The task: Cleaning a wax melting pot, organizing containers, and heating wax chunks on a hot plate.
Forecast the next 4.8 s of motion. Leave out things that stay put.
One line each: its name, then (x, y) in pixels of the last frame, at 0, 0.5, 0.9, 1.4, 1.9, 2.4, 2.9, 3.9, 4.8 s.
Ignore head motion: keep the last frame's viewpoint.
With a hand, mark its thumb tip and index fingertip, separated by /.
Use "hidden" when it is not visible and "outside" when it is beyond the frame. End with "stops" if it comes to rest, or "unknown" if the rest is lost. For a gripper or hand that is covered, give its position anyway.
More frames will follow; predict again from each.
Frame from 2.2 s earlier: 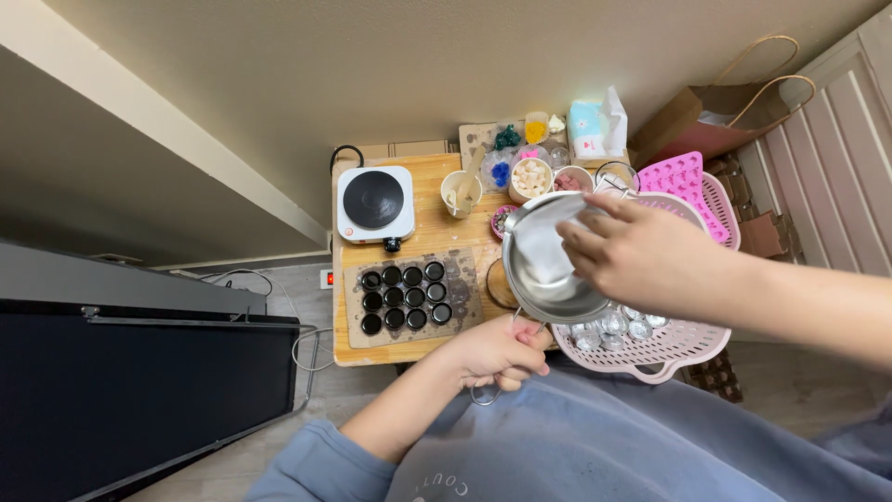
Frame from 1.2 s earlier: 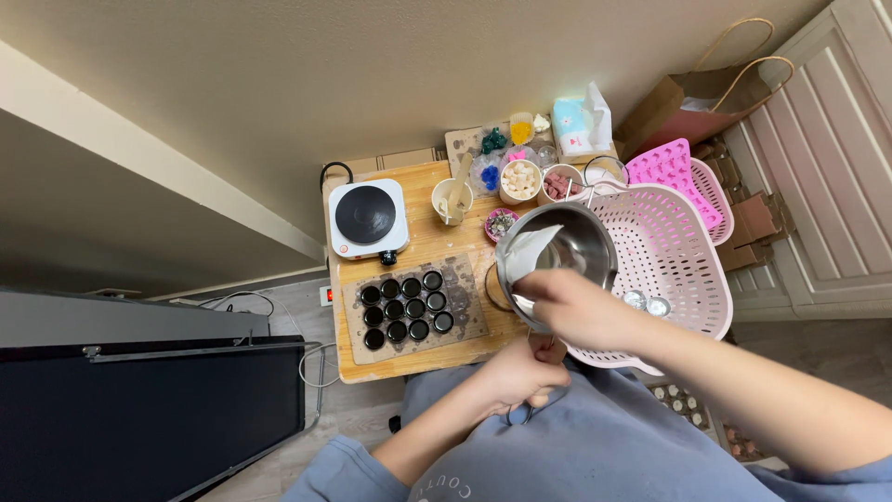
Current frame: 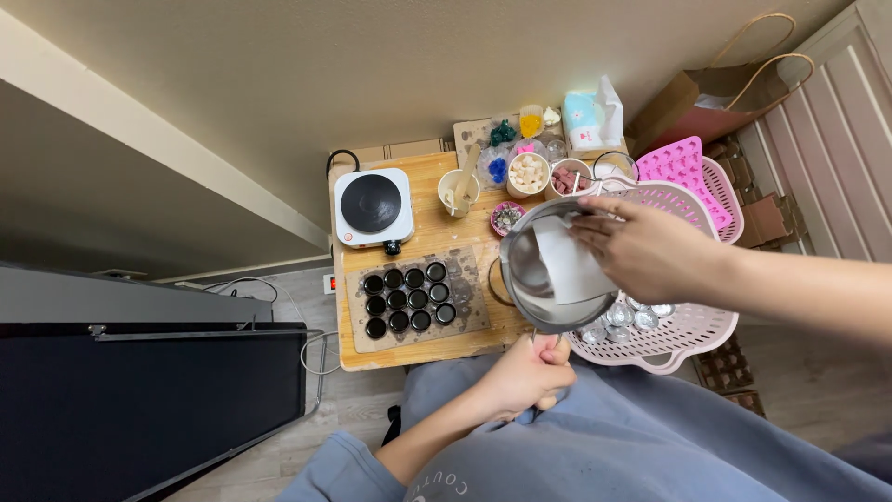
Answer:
steel melting pot: (560, 265) (562, 263) (576, 266) (575, 268) (540, 246) (528, 248) (566, 252) (585, 263) (566, 257)
white wiping tissue: (569, 261) (573, 239) (597, 242) (582, 224) (650, 162) (587, 226) (548, 275) hidden (545, 269)
left hand: (572, 382)/(544, 362) (574, 380)/(538, 360) (577, 386)/(544, 363) (576, 388)/(543, 363) (559, 361)/(526, 343) (566, 328)/(563, 350) (558, 333)/(561, 336) (573, 340)/(567, 344) (554, 332)/(552, 335)
right hand: (612, 267)/(580, 226) (623, 238)/(585, 208) (611, 223)/(589, 203) (604, 222)/(594, 204) (649, 148)/(635, 128) (602, 223)/(623, 206) (555, 304)/(557, 304) (544, 264)/(550, 263) (554, 302)/(533, 283)

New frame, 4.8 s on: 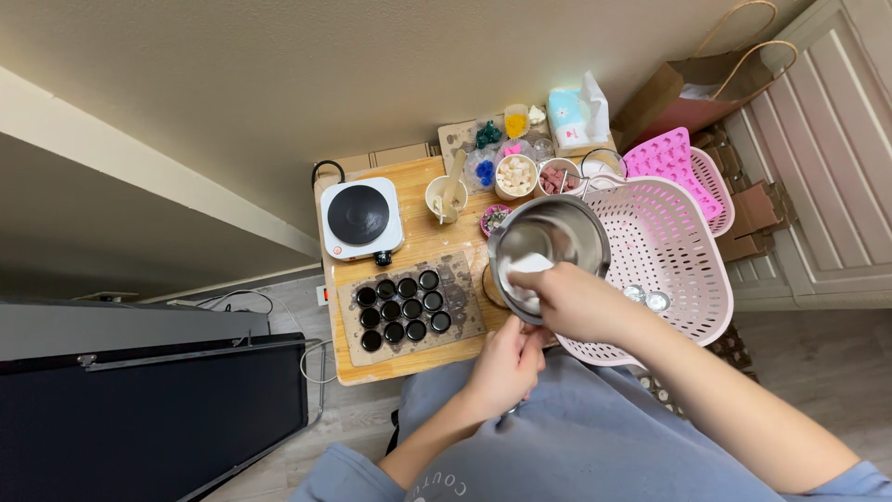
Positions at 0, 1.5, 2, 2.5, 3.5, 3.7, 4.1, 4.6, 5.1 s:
steel melting pot: (549, 258) (518, 229) (529, 267) (525, 267) (465, 191) (485, 190) (499, 209) (509, 221) (513, 234)
white wiping tissue: (528, 272) (558, 227) (537, 215) (548, 265) (513, 231) (489, 207) (479, 240) (490, 210) (515, 223)
left hand: (542, 335)/(540, 338) (524, 313)/(526, 313) (492, 329)/(484, 328) (481, 328)/(476, 328) (459, 286)/(462, 281) (475, 289)/(471, 281) (493, 295)/(488, 293) (512, 304)/(506, 306) (516, 314)/(511, 317)
right hand: (540, 305)/(518, 286) (583, 229)/(561, 211) (575, 226)/(558, 210) (577, 267)/(573, 264) (530, 230)/(544, 225) (510, 227)/(519, 222) (476, 258)/(493, 264) (502, 210)/(520, 217) (482, 237)/(485, 245)

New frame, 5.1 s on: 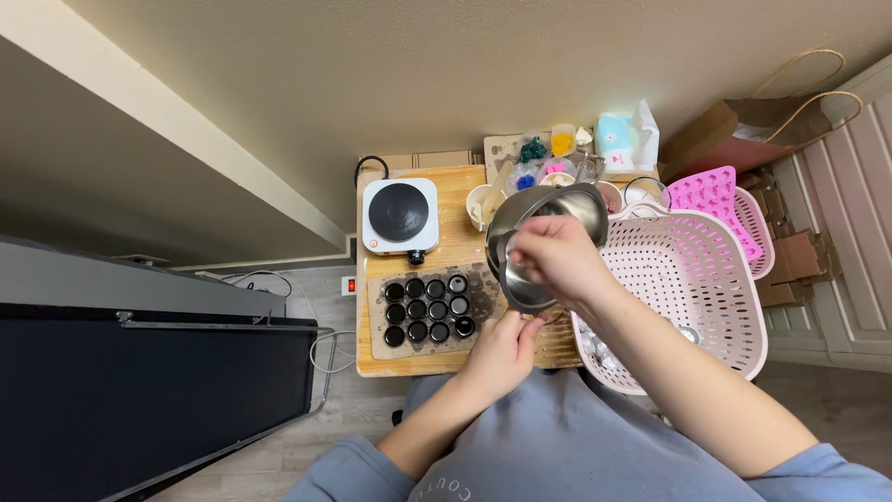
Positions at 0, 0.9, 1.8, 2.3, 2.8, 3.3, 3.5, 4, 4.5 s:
steel melting pot: (546, 244) (372, 202) (401, 207) (401, 205) (383, 206) stops
white wiping tissue: (551, 233) (579, 257) (579, 262) (576, 265) (604, 288) (685, 343) (718, 355) (812, 362) (731, 352)
left hand: (538, 322)/(533, 324) (390, 268)/(378, 265) (392, 275)/(385, 266) (393, 277)/(370, 260) (523, 289)/(505, 258) (672, 340)/(659, 344) (703, 361)/(685, 361) (725, 336)/(724, 315) (689, 315)/(680, 295)
right hand: (516, 242)/(518, 250) (586, 270)/(586, 281) (586, 275)/(582, 280) (584, 275)/(580, 281) (602, 306)/(603, 297) (687, 361)/(684, 354) (721, 376)/(719, 367) (817, 378)/(808, 374) (742, 363)/(747, 365)

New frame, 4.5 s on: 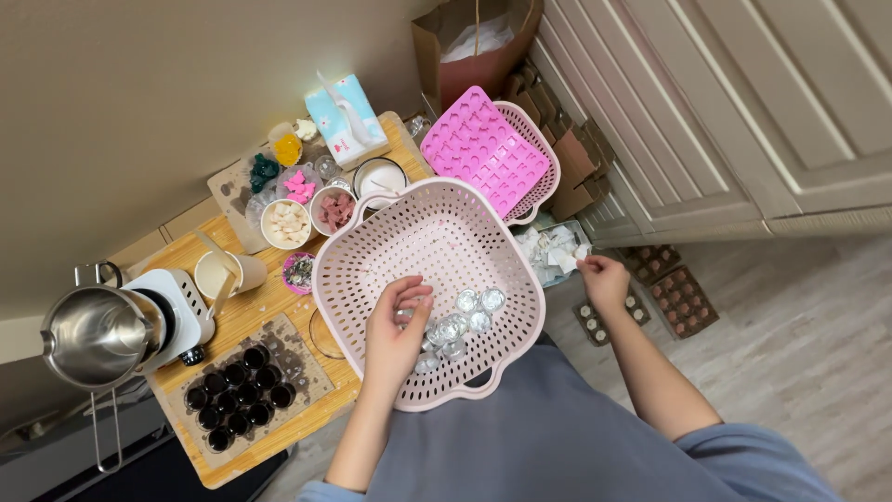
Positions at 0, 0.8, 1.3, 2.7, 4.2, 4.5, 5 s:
white wiping tissue: (567, 255) (553, 242) (553, 242) hidden hidden hidden hidden
silver tealight cup: hidden hidden hidden (392, 290) (351, 275) stops
silver tealight cup: hidden hidden (381, 328) (381, 328) (381, 328) (382, 331) (382, 266)
left hand: (428, 300)/(419, 279) (388, 306)/(379, 287) (343, 297)/(334, 282) (380, 285)/(374, 292) (318, 298)/(326, 295) (325, 295)/(331, 294) (325, 304)/(331, 301)
right hand: (579, 262)/(587, 259) (556, 261)/(557, 258) (571, 268)/(578, 251) (400, 281)/(399, 279) (381, 297)/(376, 289) (387, 323)/(386, 320) (397, 256)/(403, 254)

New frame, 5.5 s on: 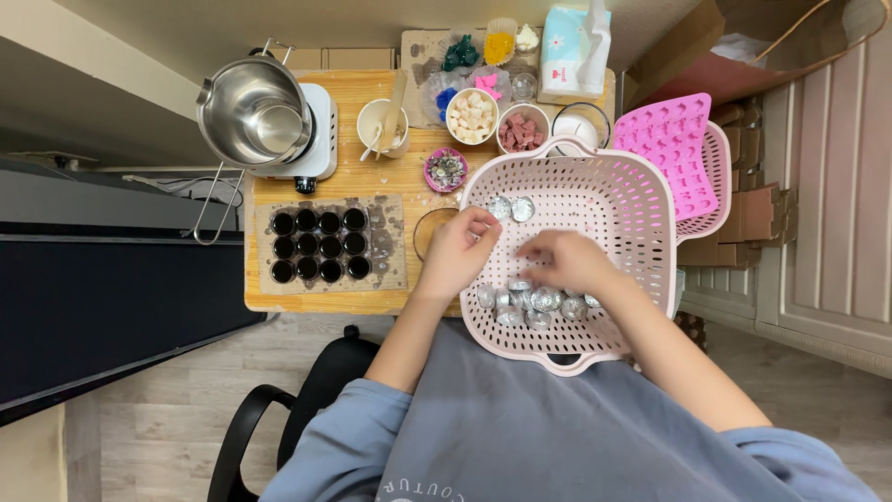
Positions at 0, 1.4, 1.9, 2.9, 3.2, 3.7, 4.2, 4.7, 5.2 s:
silver tealight cup: (571, 283) (571, 283) (573, 276) (577, 200) stops
silver tealight cup: hidden hidden hidden (575, 242) (597, 213) (600, 209) stops
silver tealight cup: (592, 298) (592, 298) (592, 298) (592, 298) (592, 298) (592, 298) (595, 292) (581, 273) (507, 229)
left hand: (497, 228)/(494, 223) (549, 289)/(539, 264) (532, 283)/(531, 282) (574, 233)/(560, 231) (595, 202)/(590, 198) (599, 201)/(593, 187) (556, 205)/(545, 193) (489, 225)/(479, 219) (479, 233)/(470, 230)
right hand: (525, 276)/(521, 257) (576, 250)/(577, 241) (587, 268)/(588, 267) (639, 199)/(640, 201) (667, 235)/(665, 235) (639, 269)/(637, 257) (613, 284)/(611, 283) (599, 268)/(602, 265) (519, 231)/(529, 232)

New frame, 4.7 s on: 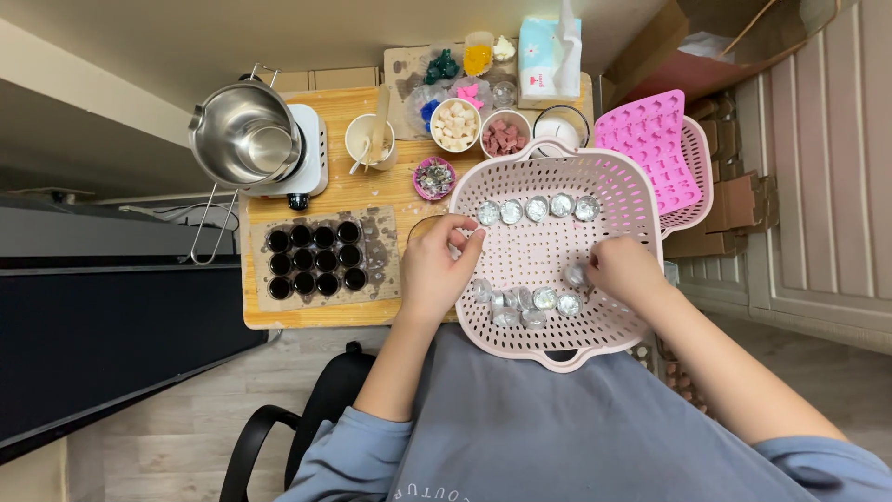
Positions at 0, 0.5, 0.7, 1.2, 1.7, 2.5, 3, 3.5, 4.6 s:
silver tealight cup: (576, 275) (500, 237) (495, 236) (486, 238) stops
silver tealight cup: (481, 290) (481, 290) (481, 290) (481, 290) (493, 276) (513, 238) stops
silver tealight cup: hidden hidden hidden hidden hidden (502, 299) (502, 299) (498, 297) (542, 238)
right hand: (593, 268)/(596, 266) (512, 237)/(523, 238) (508, 235)/(519, 236) (495, 274)/(500, 260) (497, 292)/(494, 266) (517, 256)/(529, 233) (501, 312)/(511, 290) (499, 306)/(508, 308) (541, 255)/(543, 248)

